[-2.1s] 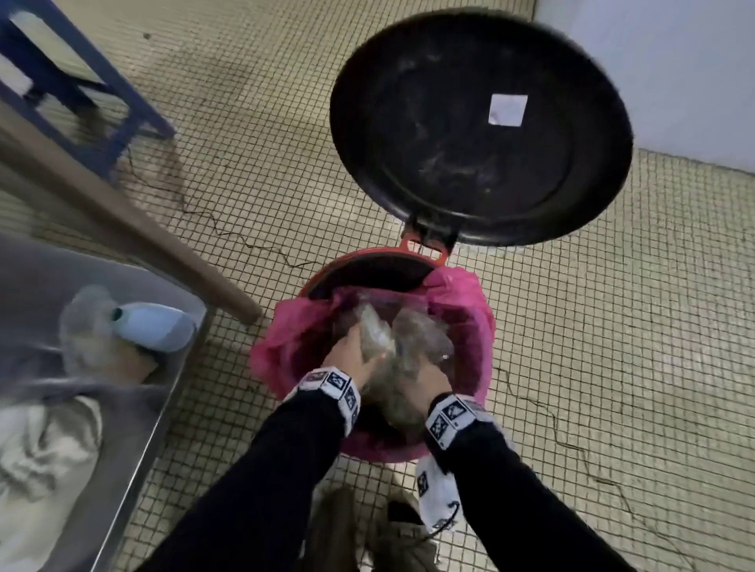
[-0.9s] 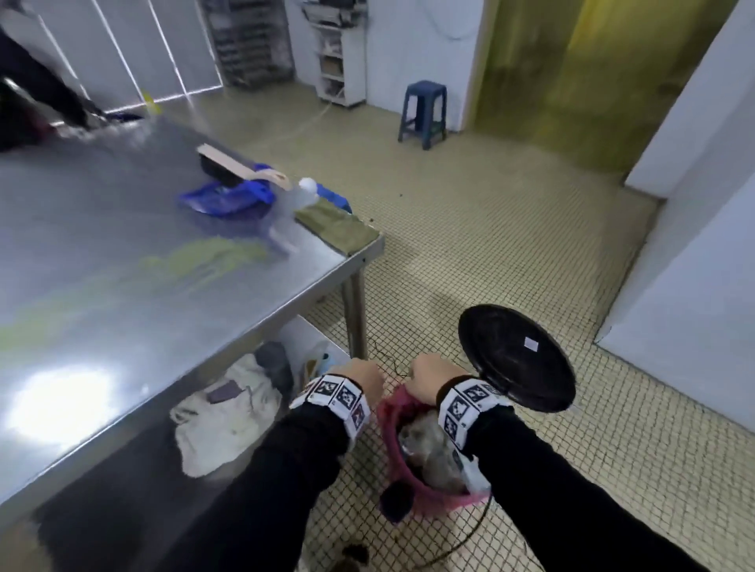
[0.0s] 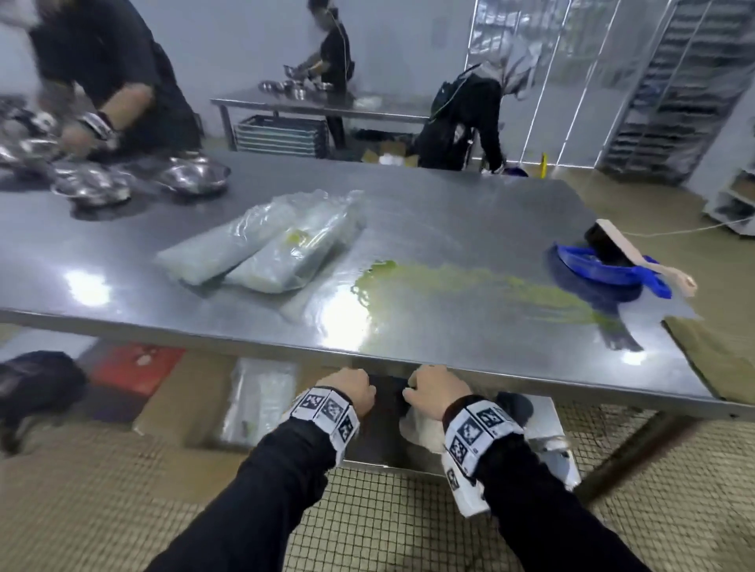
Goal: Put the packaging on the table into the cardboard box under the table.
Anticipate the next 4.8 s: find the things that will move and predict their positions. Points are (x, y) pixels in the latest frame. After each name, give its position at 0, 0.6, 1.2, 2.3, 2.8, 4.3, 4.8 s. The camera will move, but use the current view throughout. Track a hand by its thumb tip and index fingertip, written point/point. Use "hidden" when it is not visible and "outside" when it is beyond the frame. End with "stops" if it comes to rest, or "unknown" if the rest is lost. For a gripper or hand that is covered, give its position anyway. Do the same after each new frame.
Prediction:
plastic packaging pack with yellow label: (301, 245) (301, 245) (297, 243) (265, 291) (265, 302) (223, 199) (227, 204)
left hand: (371, 385)/(359, 391) (250, 281)/(251, 285) (269, 257)/(262, 248) (244, 318)/(239, 294) (262, 272)/(256, 263) (208, 137)/(187, 155) (216, 143)/(231, 148)
right hand: (407, 388)/(412, 390) (301, 296)/(309, 293) (286, 243)/(314, 251) (250, 308)/(295, 285) (268, 278)/(297, 276) (196, 168)/(229, 149) (228, 175)/(236, 155)

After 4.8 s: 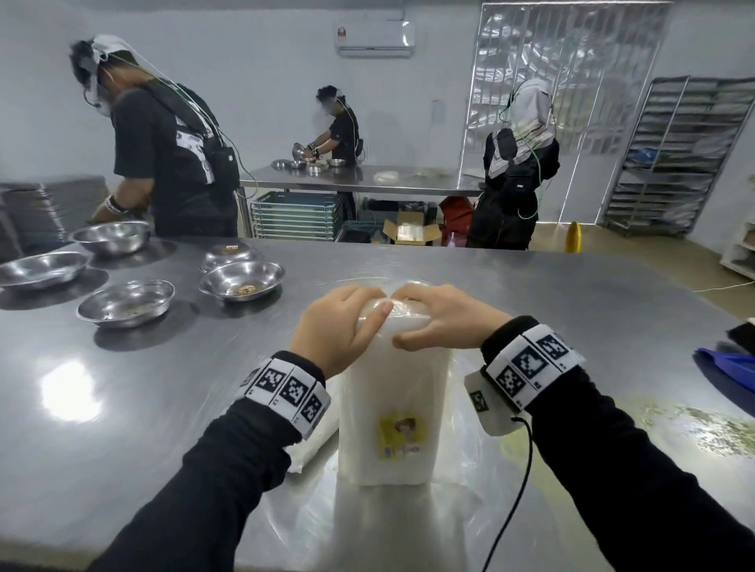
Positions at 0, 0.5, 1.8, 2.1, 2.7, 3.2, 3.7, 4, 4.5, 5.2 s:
plastic packaging pack with yellow label: (395, 389) (397, 378) outside outside outside outside stops
plastic packaging pack with blue-green label: (314, 434) (314, 434) (314, 434) (314, 434) (314, 434) (314, 434) (298, 390) (314, 375) (313, 368) (290, 446)
left hand: (385, 303)/(384, 297) (384, 320)/(369, 288) outside outside outside outside (256, 432)/(262, 433) (274, 398)/(272, 381) (295, 391)/(290, 366) (290, 500)/(274, 449)
right hand: (390, 341)/(386, 303) (402, 340)/(413, 295) outside outside outside outside (318, 441)/(333, 438) (306, 393)/(347, 377) (299, 394)/(346, 365) (306, 498)/(335, 440)

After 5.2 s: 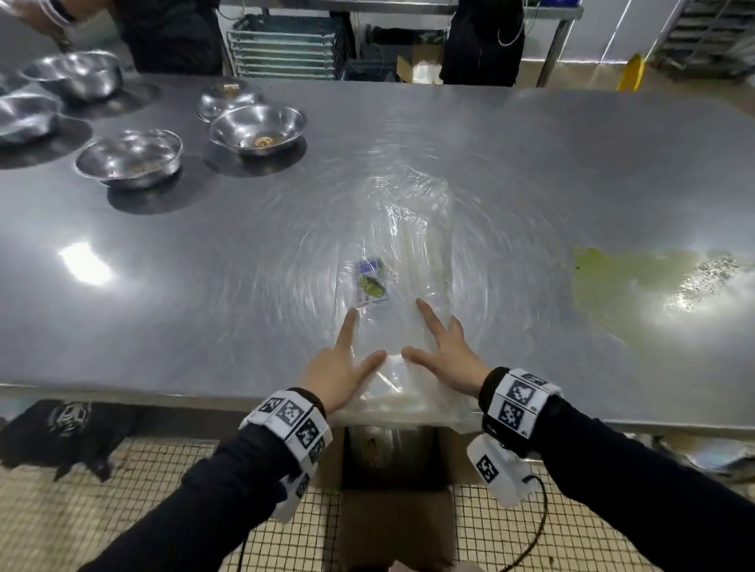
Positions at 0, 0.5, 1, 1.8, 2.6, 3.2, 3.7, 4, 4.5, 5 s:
plastic packaging pack with blue-green label: (399, 301) (394, 333) (389, 235) (409, 219) (414, 232) (440, 227) (445, 341) (438, 558) (428, 495) (419, 459)
left hand: (385, 350)/(355, 306) (372, 303)/(351, 273) (372, 232)/(339, 174) (368, 71)/(366, 117) (403, 113)/(398, 103) (407, 167)/(361, 88) (405, 253)/(356, 185) (401, 412)/(357, 350) (398, 471)/(384, 448) (402, 448)/(390, 417)
right hand: (402, 348)/(420, 296) (384, 308)/(422, 263) (386, 221)/(437, 158) (438, 97)/(474, 44) (377, 172)/(395, 126) (449, 195)/(479, 113) (463, 257)/(470, 184) (454, 418)/(463, 353) (440, 496)/(432, 460) (433, 455)/(437, 420)

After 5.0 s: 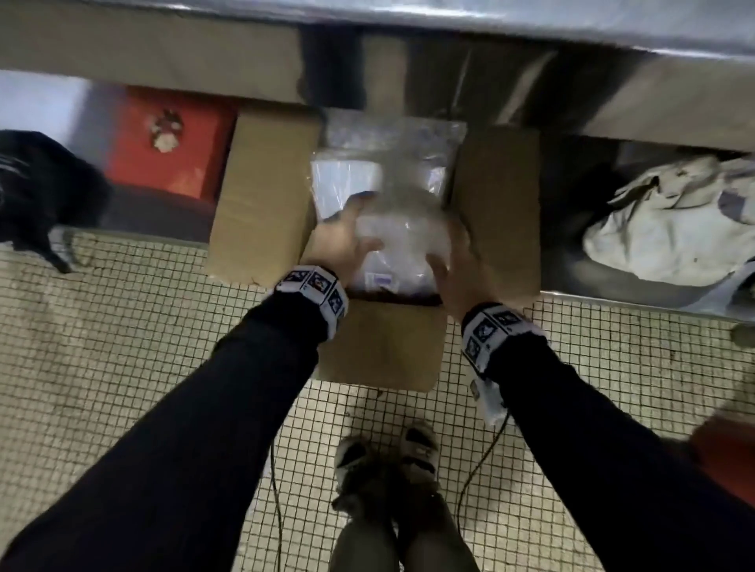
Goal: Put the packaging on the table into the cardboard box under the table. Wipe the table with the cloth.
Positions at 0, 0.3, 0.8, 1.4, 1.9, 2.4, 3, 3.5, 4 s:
plastic packaging pack with blue-green label: (399, 242) (399, 226) (399, 226) (399, 226) (399, 226) hidden hidden hidden hidden
open cardboard box: (380, 265) (374, 255) (362, 236) (375, 213) (380, 156) (361, 194) stops
left hand: (383, 241)/(368, 196) (341, 324)/(286, 267) (305, 266)/(284, 270) (365, 263)/(332, 221) (366, 210)/(340, 171) (353, 265)/(346, 260) outside/(657, 81) unknown
right hand: (431, 256)/(445, 205) (412, 339)/(447, 300) (432, 281)/(432, 281) (395, 275)/(425, 230) (399, 220)/(427, 182) (438, 264)/(447, 271) outside unknown

